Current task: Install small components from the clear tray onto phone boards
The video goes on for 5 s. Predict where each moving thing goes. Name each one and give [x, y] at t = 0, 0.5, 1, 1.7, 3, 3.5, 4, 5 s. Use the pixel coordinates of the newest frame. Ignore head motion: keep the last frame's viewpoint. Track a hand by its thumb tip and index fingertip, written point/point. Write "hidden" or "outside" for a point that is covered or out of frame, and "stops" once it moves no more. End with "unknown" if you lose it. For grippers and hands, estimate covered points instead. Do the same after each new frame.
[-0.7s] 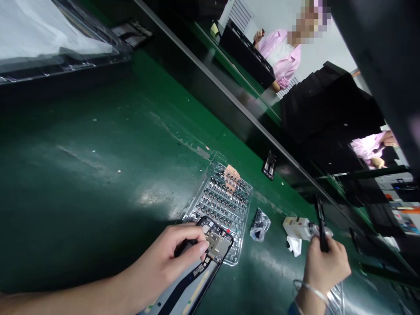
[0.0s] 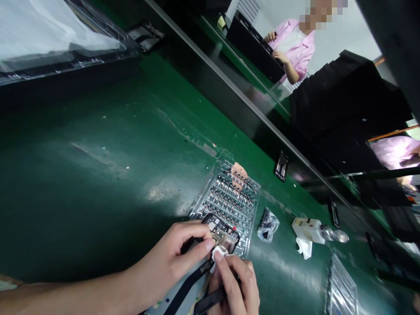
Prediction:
black phone with exposed board: [200, 265] [202, 266] [204, 278] [223, 303] [216, 287] [202, 285] [201, 282] [205, 275]
black tweezers: [210, 300] [222, 304] [238, 256] [258, 271] [256, 263] [246, 254] [245, 252] [286, 295]
white wiping cloth: [219, 255] [224, 260] [273, 267] stops
left hand: [213, 240]/[205, 259] [213, 242]/[205, 260] [214, 248]/[207, 266] [230, 256]/[235, 259] [220, 260]/[225, 238] [220, 253]/[224, 248] [220, 249]/[222, 245] [208, 265]/[242, 275]
right hand: [219, 269]/[218, 256] [231, 272]/[231, 261] [242, 253]/[239, 244] [234, 258]/[230, 249] [233, 253]/[232, 246] [224, 244]/[225, 253] [223, 244]/[224, 252] [249, 263]/[244, 263]

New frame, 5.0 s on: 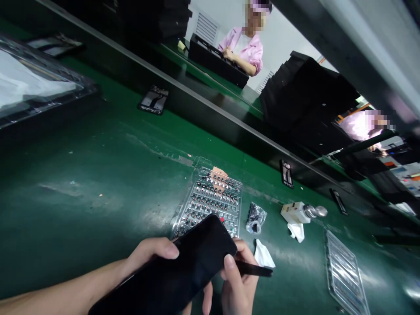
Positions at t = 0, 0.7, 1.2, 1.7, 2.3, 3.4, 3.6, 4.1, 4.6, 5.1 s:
black phone with exposed board: [174, 271] [179, 267] [218, 151] [218, 132] stops
black tweezers: [253, 270] [254, 258] [279, 238] [279, 238] [257, 229] stops
small black component: hidden hidden hidden hidden hidden [199, 242] [194, 257] [198, 259] [198, 255] hidden
left hand: [179, 263]/[221, 266] [195, 248]/[205, 308] [212, 148]/[213, 145] [211, 157]/[214, 153] [198, 246]/[201, 249] [196, 244]/[188, 260] [196, 249]/[191, 265] [197, 253]/[193, 269] [197, 249]/[192, 264] [196, 245]/[188, 257]
right hand: [228, 254]/[226, 256] [234, 249]/[230, 258] [278, 244]/[278, 237] [270, 237]/[271, 231] [223, 230]/[219, 236] [218, 241]/[218, 247] [232, 233]/[234, 239] [265, 230]/[266, 229] [258, 229]/[258, 229] [255, 229]/[256, 229]

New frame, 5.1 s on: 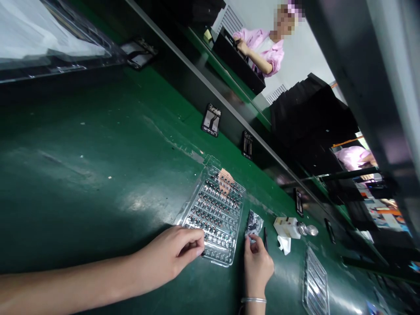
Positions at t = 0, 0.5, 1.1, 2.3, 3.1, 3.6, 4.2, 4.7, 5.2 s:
black phone with exposed board: [211, 120] [211, 120] [211, 120] [230, 132] [204, 287] [200, 288] [202, 277] [186, 284] [180, 283]
small black component: hidden hidden [205, 248] [197, 192] [207, 240] hidden hidden hidden hidden
left hand: [203, 248]/[194, 259] [203, 247]/[193, 260] [204, 246]/[196, 255] [199, 191]/[196, 200] [198, 237]/[206, 244] [198, 256]/[200, 259] [201, 250]/[207, 233] [202, 247]/[204, 244] [202, 243]/[201, 242]
right hand: [249, 237]/[249, 237] [250, 236]/[250, 236] [211, 254]/[210, 253] [237, 140]/[241, 141] [216, 247]/[208, 236] [210, 251]/[206, 239] [218, 245]/[209, 241] [207, 243]/[205, 255] [205, 247]/[200, 257]

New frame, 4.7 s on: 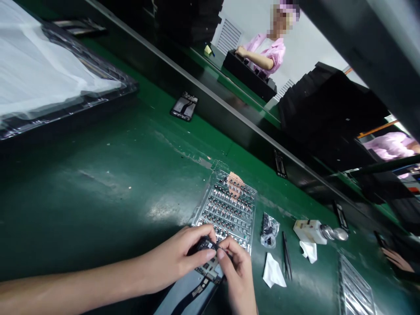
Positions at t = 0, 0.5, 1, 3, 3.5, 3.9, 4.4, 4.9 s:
black phone with exposed board: [194, 285] [189, 285] [222, 273] [270, 154] stops
left hand: [212, 250]/[215, 248] [212, 247]/[212, 245] [204, 304]/[236, 255] unknown
right hand: [218, 247]/[217, 259] [216, 251]/[212, 262] [250, 250]/[242, 233] [256, 206]/[255, 209] [251, 216]/[249, 219] unknown

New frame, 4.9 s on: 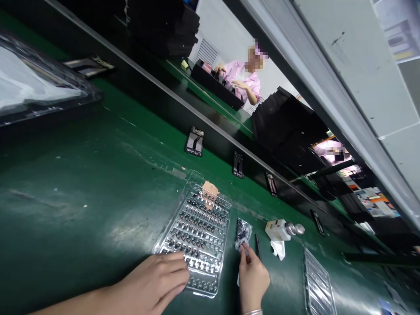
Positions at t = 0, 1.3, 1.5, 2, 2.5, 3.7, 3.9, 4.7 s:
black phone with exposed board: [194, 141] [194, 141] [194, 141] [201, 142] [197, 157] [158, 274] [141, 272] [128, 272]
white wiping cloth: [247, 276] [247, 276] hidden hidden hidden [294, 231] [272, 236] [191, 256]
small black component: hidden [187, 254] [187, 251] [186, 239] [183, 220] [186, 240] [186, 242] hidden
left hand: [182, 281]/[178, 301] [189, 251]/[183, 262] [188, 248]/[183, 261] [186, 237]/[181, 249] [183, 219]/[182, 230] [187, 235]/[181, 251] [186, 238]/[181, 252] [184, 246]/[184, 258]
right hand: [246, 249]/[244, 247] [214, 231]/[213, 218] [220, 182]/[223, 177] [205, 153]/[212, 151] [217, 180]/[227, 170] [296, 232]/[294, 229] [275, 233]/[274, 224] [198, 267]/[186, 254]

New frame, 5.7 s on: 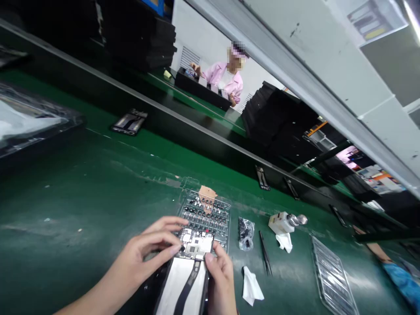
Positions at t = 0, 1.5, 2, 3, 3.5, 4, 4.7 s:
black phone with exposed board: [188, 273] [175, 297] [169, 298] [163, 283] [159, 288] [190, 225] [220, 168]
left hand: [181, 245]/[182, 254] [185, 281]/[192, 266] [188, 267]/[188, 271] [158, 284]/[205, 276] [174, 254]/[204, 304] [181, 240]/[168, 193] [181, 246]/[194, 238]
right hand: [210, 251]/[201, 242] [197, 262]/[200, 275] [195, 264]/[200, 278] [213, 263]/[209, 270] [216, 259]/[210, 260] [203, 257]/[206, 238] [229, 217]/[230, 221]

